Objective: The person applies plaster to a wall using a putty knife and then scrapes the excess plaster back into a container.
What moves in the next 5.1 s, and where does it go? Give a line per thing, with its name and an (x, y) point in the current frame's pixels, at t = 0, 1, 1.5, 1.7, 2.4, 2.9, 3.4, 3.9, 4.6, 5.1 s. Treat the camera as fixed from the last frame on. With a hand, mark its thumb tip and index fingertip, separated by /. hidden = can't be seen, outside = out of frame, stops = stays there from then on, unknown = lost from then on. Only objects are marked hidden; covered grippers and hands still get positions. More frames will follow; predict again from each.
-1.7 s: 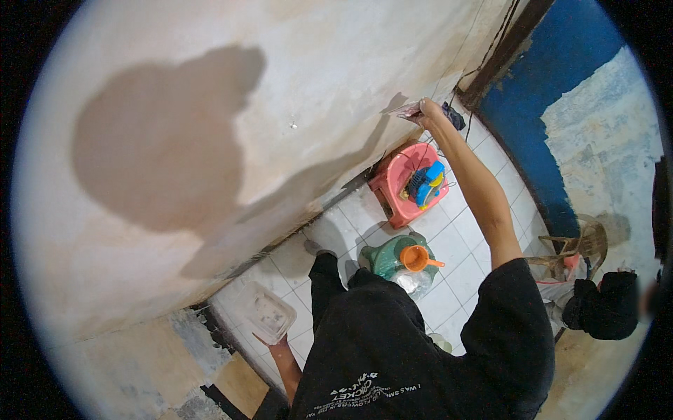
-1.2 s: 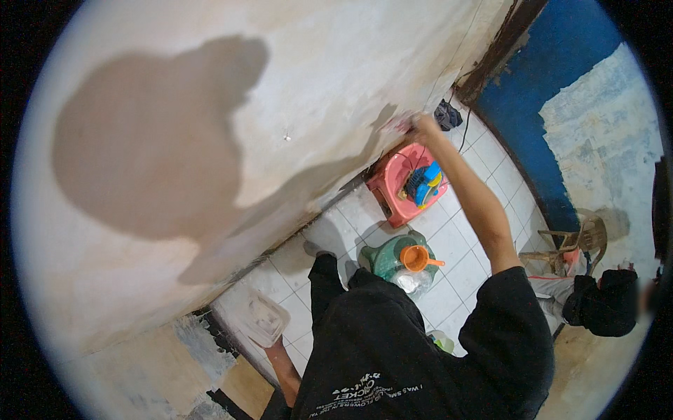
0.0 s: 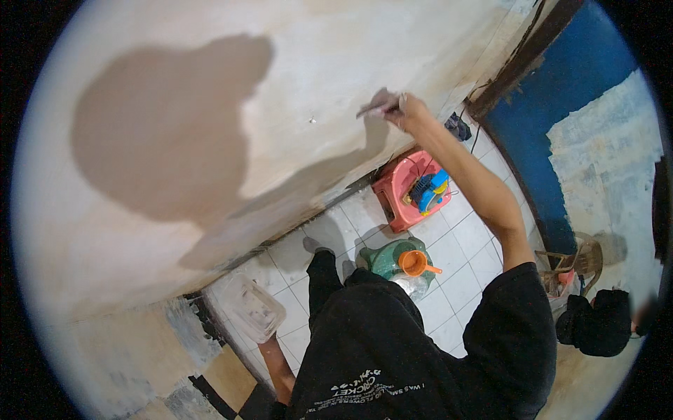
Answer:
red putty knife: (379, 106) (287, 197) (201, 245) (230, 330) (436, 343) (464, 402) (480, 381) (441, 307) (441, 306) (406, 291)
rectangular plastic container: (252, 309) (268, 325) (272, 329) (271, 332) (301, 370) (316, 364) (330, 381) (390, 346) (397, 320) (394, 322)
left hand: (253, 309)/(242, 299) (255, 330)/(252, 316) (259, 334)/(256, 319) (255, 339)/(253, 321) (281, 372)/(298, 356) (286, 366)/(302, 355) (312, 391)/(323, 378) (369, 345)/(377, 338) (382, 319)/(385, 314) (378, 324)/(385, 317)
right hand: (391, 96)/(385, 94) (286, 202)/(285, 199) (212, 254)/(214, 256) (248, 336)/(242, 332) (442, 343)/(441, 346) (454, 406)/(453, 407) (482, 382)/(489, 379) (447, 308)/(446, 305) (447, 306)/(446, 305) (412, 295)/(412, 293)

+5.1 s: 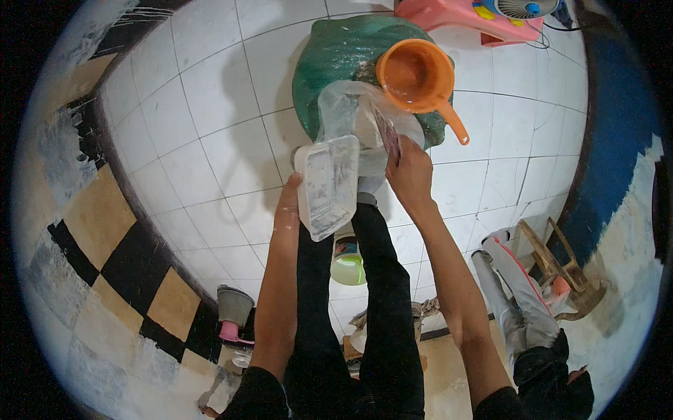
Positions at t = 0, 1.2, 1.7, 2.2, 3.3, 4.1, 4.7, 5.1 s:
red putty knife: (386, 132) (389, 122) (389, 132) (406, 148) (349, 184) (382, 122) (378, 125) (389, 121)
rectangular plastic container: (328, 187) (355, 202) (292, 193) (294, 173) (360, 172) (322, 170) (317, 174) (344, 180)
left hand: (291, 176)/(317, 166) (322, 169)/(337, 162) (247, 176)/(279, 153) (267, 158)/(303, 137) (312, 160)/(344, 141) (281, 155)/(303, 141) (274, 161)/(301, 143) (294, 157)/(322, 146)
right hand: (396, 149)/(398, 144) (396, 134)/(398, 126) (401, 139)/(398, 132) (421, 153)/(417, 150) (358, 220)/(359, 195) (381, 131)/(385, 135) (383, 134)/(385, 136) (389, 132)/(384, 127)

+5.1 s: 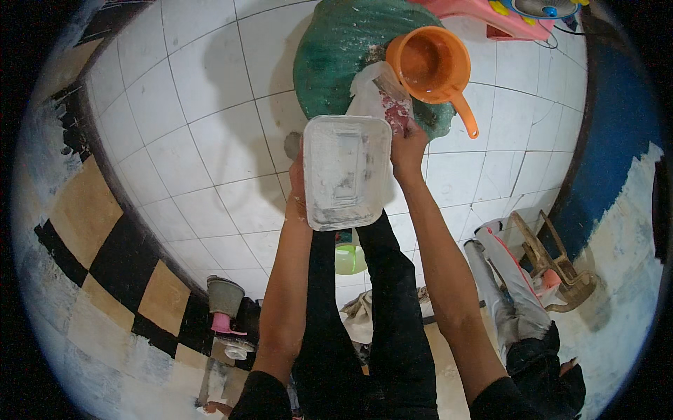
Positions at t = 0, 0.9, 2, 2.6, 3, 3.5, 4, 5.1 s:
red putty knife: (395, 110) (430, 167) (392, 181) (399, 173) (395, 165) (393, 163) (399, 150) (369, 103)
rectangular plastic container: (346, 171) (307, 154) (380, 169) (362, 168) (358, 170) (352, 166) (364, 146) (338, 118)
orange water dipper: (430, 65) (430, 65) (430, 65) (430, 65) (430, 65) (430, 65) (430, 65) (531, 121)
left hand: (292, 145)/(322, 134) (260, 146)/(292, 125) (304, 146)/(343, 124) (289, 146)/(331, 123) (283, 148)/(327, 121) (285, 162)/(326, 129) (298, 135)/(329, 120) (263, 131)/(297, 101)
right hand: (395, 122)/(390, 116) (446, 178)/(437, 168) (397, 225)/(406, 195) (459, 233)/(476, 208) (405, 226)/(406, 214) (376, 212)/(372, 202) (494, 159)/(491, 145) (498, 185)/(491, 192)

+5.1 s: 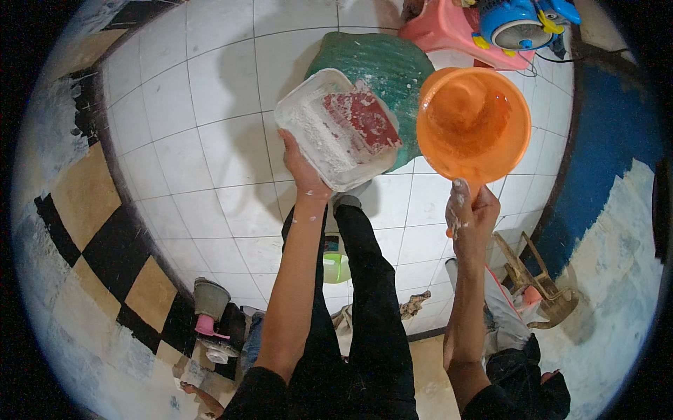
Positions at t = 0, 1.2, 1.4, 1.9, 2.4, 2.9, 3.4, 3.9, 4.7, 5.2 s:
red putty knife: (361, 120) (371, 113) (374, 119) (373, 122) (373, 125) (356, 171) (343, 213) (364, 197) hidden hidden
rectangular plastic container: (336, 129) (344, 123) (347, 127) (347, 130) (347, 132) (331, 171) (317, 213) (328, 199) outside outside
orange water dipper: (473, 125) (467, 137) (466, 133) (468, 119) (467, 144) (441, 115) (411, 98) stops
left hand: (280, 132)/(306, 114) (285, 123)/(312, 104) (289, 125)/(318, 106) unknown
right hand: (456, 179)/(452, 186) (451, 194)/(452, 196) (451, 192)/(453, 195) (450, 182)/(452, 186) (452, 205)/(452, 207) (456, 147)/(444, 165) (431, 115)/(427, 135) (455, 170)/(457, 154) unknown

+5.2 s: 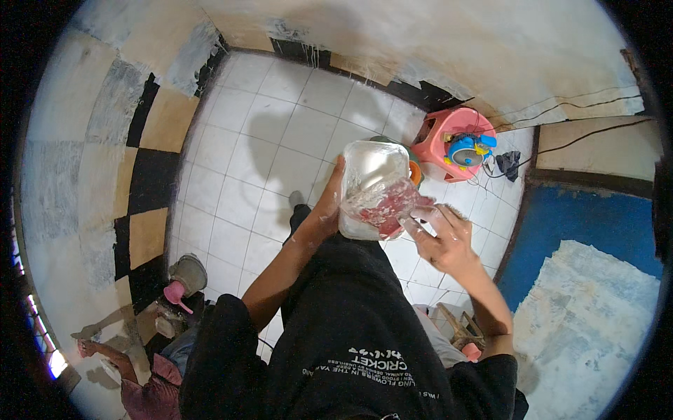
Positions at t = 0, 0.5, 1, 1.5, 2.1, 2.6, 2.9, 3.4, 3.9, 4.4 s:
red putty knife: (386, 205) (335, 166) (311, 134) (290, 97) (283, 41) (269, 1) (228, 4) (227, 8) (227, 4) (231, 5)
rectangular plastic container: (374, 190) (339, 166) (313, 146) (297, 116) (290, 60) (271, 26) (247, 19) (228, 18) stops
left hand: (339, 156)/(374, 160) (305, 133)/(344, 137) (278, 124)/(317, 119) (259, 103)/(294, 94) (256, 54)/(289, 46) (242, 14)/(276, 15) (234, 2)/(262, 3) outside/(245, 2) outside/(245, 3) (201, 14)/(237, 6)
right hand: (417, 233)/(406, 221) (371, 181)/(368, 170) (327, 131)/(331, 129) (302, 90)/(306, 90) (294, 34)/(297, 28) outside (244, 2)/outside (238, 10)/(231, 1) stops

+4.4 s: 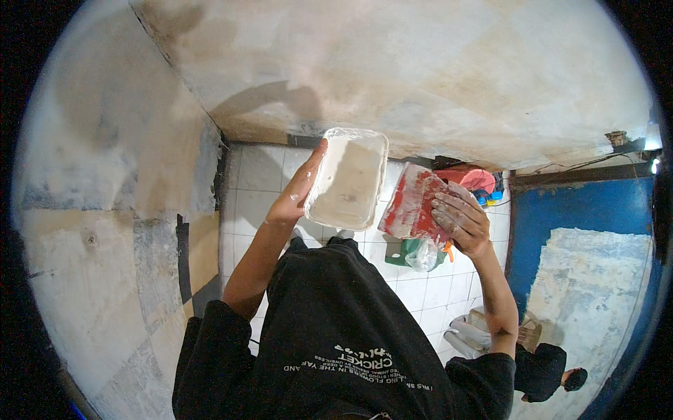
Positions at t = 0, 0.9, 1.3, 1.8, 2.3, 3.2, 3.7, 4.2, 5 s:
red putty knife: (414, 204) (416, 198) (380, 189) (383, 202) (389, 208) (398, 126) (399, 150) (400, 155) (412, 131)
left hand: (317, 178)/(335, 146) (315, 147)/(338, 145) (325, 145)/(334, 143) (323, 195)/(326, 148) (320, 166)/(334, 146) (317, 142)/(341, 155) (320, 150)/(344, 163) stops
right hand: (441, 223)/(440, 214) (431, 196)/(427, 193) (413, 214)/(411, 202) (403, 226)/(402, 217) (407, 231)/(405, 223) (426, 142)/(432, 138) (422, 159)/(429, 161) (421, 169)/(419, 162) (433, 146)/(439, 155)

